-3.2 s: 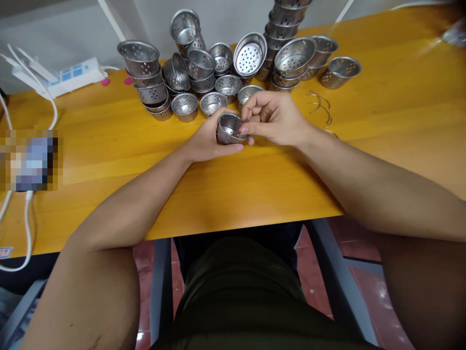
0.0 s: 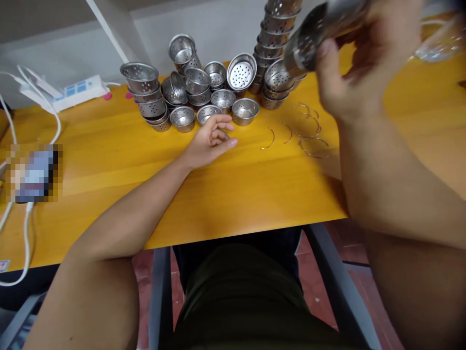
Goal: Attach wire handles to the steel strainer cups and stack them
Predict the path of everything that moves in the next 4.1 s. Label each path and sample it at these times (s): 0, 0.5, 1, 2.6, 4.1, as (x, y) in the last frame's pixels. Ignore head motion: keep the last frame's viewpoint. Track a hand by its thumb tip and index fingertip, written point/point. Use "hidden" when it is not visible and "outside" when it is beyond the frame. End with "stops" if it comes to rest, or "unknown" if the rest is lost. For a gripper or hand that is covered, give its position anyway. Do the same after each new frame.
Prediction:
perforated steel strainer cup: (346, 16) (310, 34) (295, 47) hidden (326, 71)
perforated steel strainer cup: (306, 46) (225, 128) (226, 131) hidden (311, 85)
left hand: (234, 146)/(230, 120) (237, 152)/(227, 110) (239, 150)/(231, 117) (235, 154)/(236, 124) (238, 155)/(239, 133)
right hand: (304, 65)/(303, 59) (231, 136)/(236, 108) (275, 79)/(283, 56) unknown

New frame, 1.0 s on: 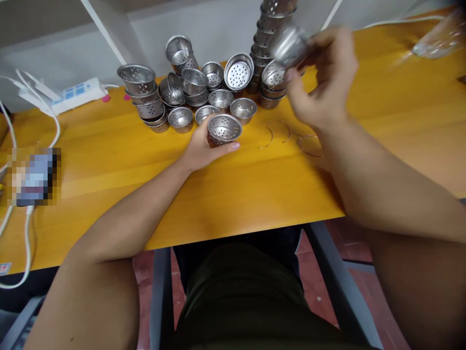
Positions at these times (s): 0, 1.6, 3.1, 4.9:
perforated steel strainer cup: (291, 48) hidden (324, 69) (324, 69)
perforated steel strainer cup: (224, 131) hidden (311, 84) (311, 84)
left hand: (237, 150)/(229, 118) (234, 154)/(234, 125) (237, 155)/(237, 133) (236, 156)/(238, 138)

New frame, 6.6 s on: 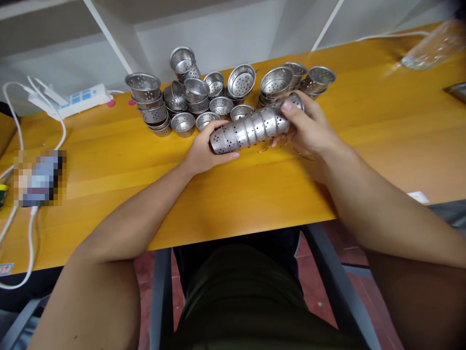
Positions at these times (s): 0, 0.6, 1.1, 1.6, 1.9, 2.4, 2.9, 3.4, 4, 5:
tall stack of steel strainer cups: (248, 131) (233, 143) (229, 145) (215, 134) (163, 147) (116, 114) stops
perforated steel strainer cup: hidden hidden hidden hidden (270, 123) (267, 127) (256, 134) (238, 148) (218, 122) (221, 121)
perforated steel strainer cup: (293, 109) (263, 130) (263, 130) (277, 120) (286, 114) (282, 118) (269, 122) (248, 139) (257, 132) (242, 153)
left hand: (239, 159)/(229, 124) (241, 158)/(235, 122) (239, 162)/(236, 127) (227, 155)/(221, 113) (166, 153)/(172, 124) (131, 113)/(109, 106) (219, 134)/(201, 71) (247, 162)/(239, 141) (229, 144)/(215, 107) (230, 141)/(218, 110)
right hand: (276, 110)/(275, 105) (253, 129)/(250, 122) (251, 144)/(246, 120) unknown

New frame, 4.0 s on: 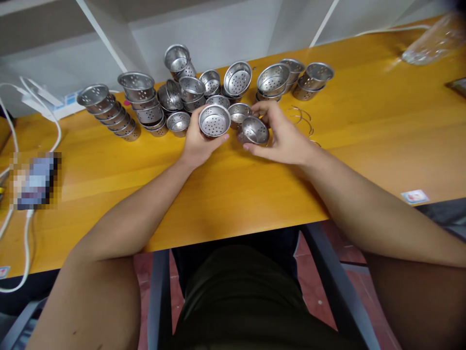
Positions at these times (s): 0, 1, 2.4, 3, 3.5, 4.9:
perforated steel strainer cup: (215, 122) (217, 120) (223, 123) (224, 124) (225, 121) (226, 127)
perforated steel strainer cup: (254, 131) (240, 155) stops
curved wire handle: (284, 134) (284, 134) (281, 134) (279, 133) (278, 116) (237, 118)
left hand: (226, 143)/(211, 106) (227, 141)/(215, 109) (231, 145)/(217, 107) (232, 145)/(220, 108) (232, 142)/(223, 110) (234, 152)/(225, 115)
right hand: (236, 151)/(239, 108) (287, 126)/(289, 128) (277, 140)/(285, 135) (275, 142)/(281, 134) (263, 124)/(281, 122) (225, 123)/(229, 120)

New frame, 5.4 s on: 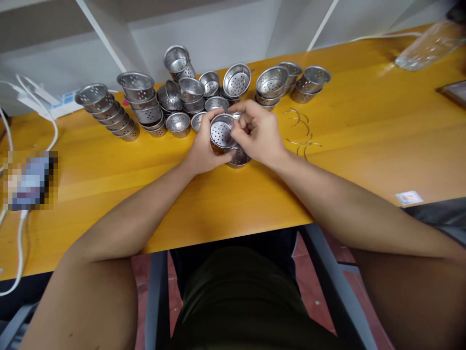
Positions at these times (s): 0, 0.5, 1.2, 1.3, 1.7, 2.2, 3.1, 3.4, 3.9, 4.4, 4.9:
perforated steel strainer cup: (224, 131) (222, 134) (220, 135) (220, 135) (220, 134) (220, 131) (221, 129) (229, 119) (272, 118) (273, 116) (272, 112)
perforated steel strainer cup: (239, 157) (239, 157) (239, 157) (239, 157) (239, 157) (239, 157) (239, 157) (239, 157) (240, 154) (236, 145) (236, 141)
curved wire handle: (233, 122) (232, 139) (226, 137) (226, 137) (225, 138) (234, 125) hidden hidden hidden hidden hidden
left hand: (235, 160)/(222, 112) (236, 152)/(228, 120) (234, 153)/(225, 119) (235, 153)/(225, 120) (236, 152)/(225, 123) (234, 149)/(219, 115) (229, 147)/(219, 107) (230, 149)/(221, 109) (241, 175)/(242, 141) (241, 166)/(237, 130) (240, 163)/(235, 129)
right hand: (217, 127)/(224, 116) (225, 147)/(232, 143) (223, 142)/(233, 139) (222, 142)/(233, 139) (220, 145)/(231, 140) (228, 138)/(227, 121) (227, 147)/(224, 137) (232, 139)/(232, 131) (276, 127)/(278, 128) (276, 125)/(281, 115) (258, 143)/(265, 143)

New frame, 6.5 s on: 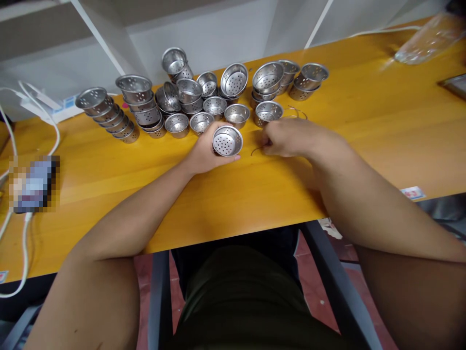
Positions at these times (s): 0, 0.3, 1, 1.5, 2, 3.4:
curved wire handle: (258, 150) (254, 151) (253, 129) (246, 126) (244, 117) (241, 125)
left hand: (240, 162)/(231, 128) (239, 161)/(230, 131) (239, 158)/(228, 126) (240, 158)/(227, 128) (233, 152)/(224, 121) (236, 161)/(232, 127)
right hand: (267, 149)/(269, 149) (263, 152)/(265, 152) (251, 140)/(254, 133) (235, 134)/(244, 132) (235, 122)/(238, 123) (231, 133)/(230, 128)

